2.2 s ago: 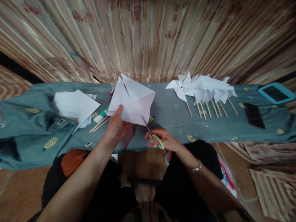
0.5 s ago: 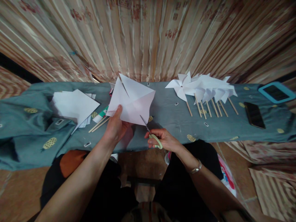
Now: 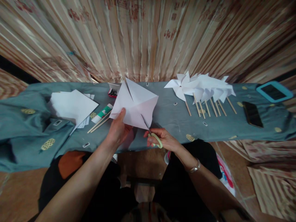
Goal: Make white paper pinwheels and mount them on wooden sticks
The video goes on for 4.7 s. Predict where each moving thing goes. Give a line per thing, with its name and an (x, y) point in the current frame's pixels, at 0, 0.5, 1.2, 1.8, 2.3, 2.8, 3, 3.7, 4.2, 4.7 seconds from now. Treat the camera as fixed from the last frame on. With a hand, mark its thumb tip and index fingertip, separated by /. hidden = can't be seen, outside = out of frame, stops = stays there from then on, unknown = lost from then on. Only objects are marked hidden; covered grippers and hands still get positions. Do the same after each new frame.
white paper square with diagonal slits: (135, 105) (136, 106) (135, 105) (137, 108) (138, 109) (138, 108) (138, 108) (131, 104) (137, 109) (150, 126)
scissors with pale green handles: (151, 133) (151, 133) (150, 132) (150, 132) (151, 132) (150, 131) (150, 132) (150, 134) (181, 111) (172, 115)
left hand: (124, 109)/(128, 106) (125, 109)/(129, 107) (124, 109)/(128, 106) (126, 110)/(130, 107) (128, 111)/(131, 108) (128, 110)/(131, 109) (128, 110)/(131, 109) (121, 108)/(125, 105) (126, 109)/(130, 105) (143, 121)/(144, 123)
right hand: (146, 140)/(145, 140) (145, 141)/(145, 138) (143, 142)/(145, 139) (143, 141)/(145, 137) (143, 141)/(145, 139) (143, 141)/(145, 138) (143, 141)/(145, 139) (145, 141)/(145, 141) (173, 115)/(172, 113) (164, 126)/(165, 117)

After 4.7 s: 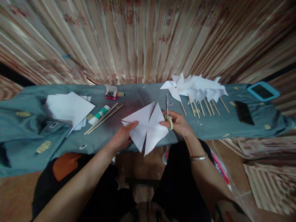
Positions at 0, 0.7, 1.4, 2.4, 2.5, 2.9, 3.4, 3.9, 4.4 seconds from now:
white paper square with diagonal slits: (147, 126) (146, 111) (124, 106) stops
scissors with pale green handles: (168, 115) (168, 111) (153, 126) (150, 134) stops
left hand: (140, 122)/(141, 123) (133, 118)/(141, 116) (123, 111)/(122, 107) (126, 112)/(125, 107) (125, 112)/(125, 106) (125, 112)/(125, 105) (126, 113)/(126, 109) (125, 112)/(125, 107) (125, 112)/(123, 106)
right hand: (160, 125)/(161, 117) (156, 116)/(160, 113) (149, 130)/(147, 130) (146, 141)/(146, 142) stops

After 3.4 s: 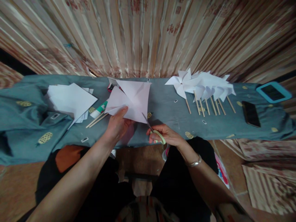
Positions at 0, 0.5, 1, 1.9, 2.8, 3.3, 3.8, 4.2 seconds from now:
white paper square with diagonal slits: (130, 101) (130, 100) (129, 100) (129, 100) (134, 102) (137, 105) stops
left hand: (129, 107)/(129, 103) (128, 106)/(128, 101) (128, 106)/(126, 100) (130, 108)/(127, 103) (136, 113)/(131, 107) (140, 115)/(134, 110) stops

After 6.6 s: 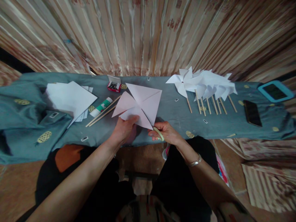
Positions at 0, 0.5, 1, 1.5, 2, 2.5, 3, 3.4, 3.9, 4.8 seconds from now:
white paper square with diagonal slits: (139, 105) (136, 104) (146, 111) (145, 113) (145, 113) stops
scissors with pale green handles: (153, 127) (153, 129) (179, 118) (176, 111) stops
left hand: (141, 117)/(136, 112) (138, 115)/(134, 109) (148, 118)/(144, 113) (129, 114)/(134, 108) (134, 124)/(140, 119) (135, 124)/(140, 120) (138, 123)/(140, 117) (132, 124)/(133, 119) (125, 124)/(126, 120) (129, 127)/(132, 120)
right hand: (146, 137)/(150, 135) (148, 141)/(150, 137) (176, 123)/(182, 114) (175, 115)/(179, 111) (175, 117)/(179, 112) (178, 118)/(178, 116) (152, 113)/(151, 106) (152, 113)/(152, 106) (152, 113)/(152, 106) (154, 108)/(159, 100)

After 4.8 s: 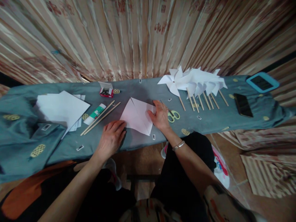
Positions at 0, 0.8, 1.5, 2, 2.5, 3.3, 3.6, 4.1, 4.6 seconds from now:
green and white glue stick: (95, 114) (95, 114) (95, 109) (140, 124) (152, 113) (148, 104) (146, 105) (144, 107) (143, 107)
white glue stick cap: (87, 121) (87, 121) (86, 117) (132, 130) (110, 123) (100, 127) stops
left hand: (125, 131)/(127, 124) (115, 125)/(115, 115) (94, 117)/(92, 111) (136, 130)/(136, 125) (113, 123)/(116, 119) (144, 132)/(145, 121) stops
right hand: (149, 110)/(152, 101) (157, 108)/(156, 100) (154, 109)/(152, 101) (144, 123)/(141, 119) (153, 110)/(153, 113) (145, 102)/(146, 105) (144, 104)/(145, 106) (140, 108)/(143, 107) (139, 111)/(141, 109)

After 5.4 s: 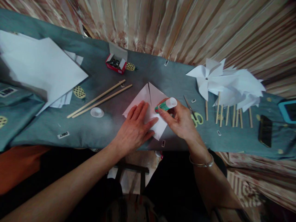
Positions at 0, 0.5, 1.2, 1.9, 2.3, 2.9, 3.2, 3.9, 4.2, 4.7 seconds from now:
green and white glue stick: (165, 106) (164, 107) (162, 108) (161, 105) (160, 104) (192, 96) (194, 95) (161, 115) stops
white glue stick cap: (97, 112) (97, 112) (97, 112) (97, 112) (97, 112) (97, 112) (97, 112) (133, 119) (136, 119) (131, 112)
left hand: (152, 131)/(157, 120) (151, 131)/(157, 119) (151, 132)/(157, 118) (152, 132)/(157, 118) (152, 132)/(158, 118) (146, 127)/(153, 107) (106, 118)/(103, 100) (139, 125)/(134, 112) (141, 126)/(136, 112) (132, 115)/(131, 104)
right hand: (158, 111)/(159, 107) (156, 112)/(157, 109) (154, 113)/(156, 109) (152, 110)/(155, 106) (152, 109)/(153, 104) (191, 93)/(187, 95) (197, 92)/(190, 95) (166, 117)/(162, 109) stops

